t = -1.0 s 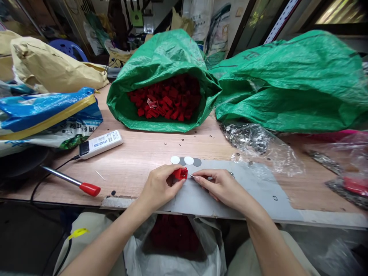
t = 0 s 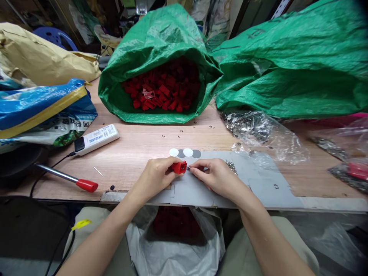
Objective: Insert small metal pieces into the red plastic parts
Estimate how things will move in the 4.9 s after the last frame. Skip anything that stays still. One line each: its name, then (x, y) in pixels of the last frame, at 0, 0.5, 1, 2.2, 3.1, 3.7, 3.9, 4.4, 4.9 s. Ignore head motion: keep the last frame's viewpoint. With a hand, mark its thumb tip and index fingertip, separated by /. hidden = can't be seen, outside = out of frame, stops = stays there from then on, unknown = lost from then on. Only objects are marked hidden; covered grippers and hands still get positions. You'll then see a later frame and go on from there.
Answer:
red plastic housing: (179, 167) (179, 167) (179, 166) (170, 160) (175, 218) hidden hidden hidden hidden
red plastic housing: hidden hidden hidden hidden hidden hidden (176, 106) (175, 160) (179, 166)
small yellow-handled screwdriver: (199, 169) (199, 167) (199, 167) (203, 162) (210, 144) (193, 113) (189, 105) (217, 176) (247, 164)
left hand: (178, 172)/(184, 165) (180, 172)/(183, 163) (180, 171)/(183, 164) (173, 157)/(169, 153) (187, 230)/(185, 221) (185, 192)/(188, 186) (167, 152)/(169, 149) (185, 172)/(183, 159) (182, 173)/(183, 161)
right hand: (192, 169)/(187, 172) (191, 167)/(189, 173) (191, 167)/(188, 172) (196, 162)/(190, 160) (204, 140)/(201, 131) (174, 103)/(177, 103) (177, 108)/(181, 113) (206, 168)/(206, 170) (272, 143)/(264, 143)

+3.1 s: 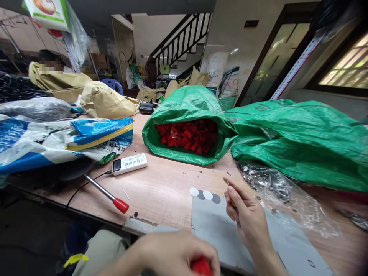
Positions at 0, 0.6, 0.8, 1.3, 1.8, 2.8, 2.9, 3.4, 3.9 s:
red plastic housing: hidden hidden (199, 151) (198, 201) (199, 209) stops
small yellow-handled screwdriver: (232, 193) (214, 160) (210, 153) (240, 229) (269, 223) (325, 210) (316, 212) (246, 201) (242, 202)
left hand: outside/(211, 274) (210, 237)/(211, 233) (193, 191)/(192, 188) (209, 215)/(206, 201) (203, 217)/(203, 204) stops
right hand: (227, 188)/(222, 178) (196, 147)/(198, 148) (199, 153)/(203, 157) (229, 216)/(227, 219) (292, 206)/(284, 204) (299, 198)/(294, 197) (284, 197)/(281, 196) (235, 198)/(230, 195) (227, 198)/(226, 200)

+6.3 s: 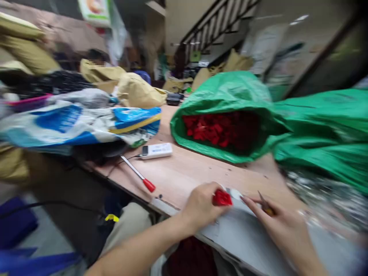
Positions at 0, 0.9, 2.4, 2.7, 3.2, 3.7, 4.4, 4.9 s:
red plastic housing: (222, 199) (226, 204) (231, 208) (229, 209) (233, 216) (234, 217) (228, 211) (226, 211)
small yellow-handled screwdriver: (266, 207) (254, 214) (257, 216) (255, 216) (254, 222) (258, 223) (294, 231) (268, 221)
small flat metal plate: (242, 197) (233, 202) (239, 208) hidden hidden hidden hidden hidden
left hand: (235, 209)/(228, 195) (232, 205)/(231, 200) (237, 214)/(236, 204) (236, 212)/(239, 207) (237, 223)/(242, 212) (239, 225)/(243, 214) (234, 218)/(232, 211) (231, 220)/(230, 210)
right hand: (243, 198)/(246, 201) (235, 202)/(235, 207) (242, 205)/(242, 219) (236, 207)/(241, 218) (245, 216)/(241, 221) (245, 216)/(244, 225) (277, 225)/(281, 229) (250, 211)/(249, 218)

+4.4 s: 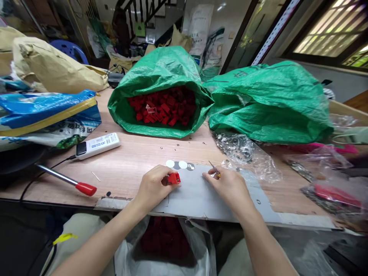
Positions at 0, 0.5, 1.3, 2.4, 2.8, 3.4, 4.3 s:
small yellow-handled screwdriver: (217, 173) (201, 174) (192, 175) (192, 181) (192, 183) (192, 182) (189, 181)
left hand: (178, 183)/(176, 177) (177, 184)/(175, 177) (177, 184)/(173, 179) (176, 186)/(176, 179) (175, 186)/(173, 184) (176, 186)/(175, 180) (175, 184)/(173, 185)
right hand: (208, 173)/(211, 175) (189, 171)/(190, 177) (180, 172)/(182, 182) (184, 181)/(181, 187) stops

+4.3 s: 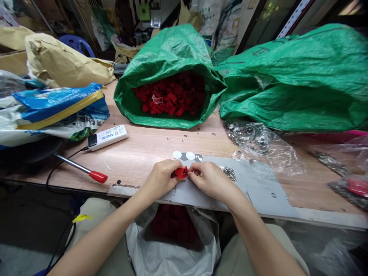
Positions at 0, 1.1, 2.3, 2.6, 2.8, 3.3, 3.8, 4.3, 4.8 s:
red plastic housing: (181, 172) (180, 172) (180, 174) (180, 174) (177, 163) (172, 159) (172, 159) hidden hidden
small yellow-handled screwdriver: (197, 172) (199, 173) (199, 172) (197, 173) (202, 170) (191, 168) (200, 160) (195, 120) (198, 119)
left hand: (183, 174)/(180, 176) (183, 176)/(179, 175) (180, 175)/(179, 176) (182, 175)/(180, 176) (185, 170)/(181, 158) (170, 152)/(171, 160) (167, 150)/(167, 166) (197, 226)/(194, 203) (171, 155)/(173, 155)
right hand: (191, 172)/(188, 178) (191, 172)/(189, 179) (191, 171)/(188, 178) (190, 171)/(190, 178) (191, 168)/(187, 172) (181, 169)/(174, 156) (190, 154)/(186, 146) (189, 121)/(191, 115) (193, 119)/(194, 120)

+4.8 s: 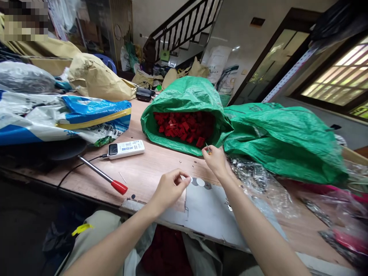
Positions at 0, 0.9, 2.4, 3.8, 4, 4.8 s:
red plastic housing: (201, 143) (189, 174) (198, 189) (199, 189) (198, 187) (198, 195)
small yellow-handled screwdriver: (208, 150) (206, 178) (212, 187) (212, 193) (210, 195) (237, 200)
left hand: (191, 179)/(191, 180) (189, 167)/(190, 169) (199, 192)/(202, 188) (201, 194)/(197, 185) (200, 195)/(193, 182) (200, 200)/(201, 193)
right hand: (204, 149)/(203, 150) (194, 176)/(189, 175) (201, 182)/(199, 180) (205, 190)/(204, 200) (206, 191)/(204, 196) (232, 201)/(230, 204)

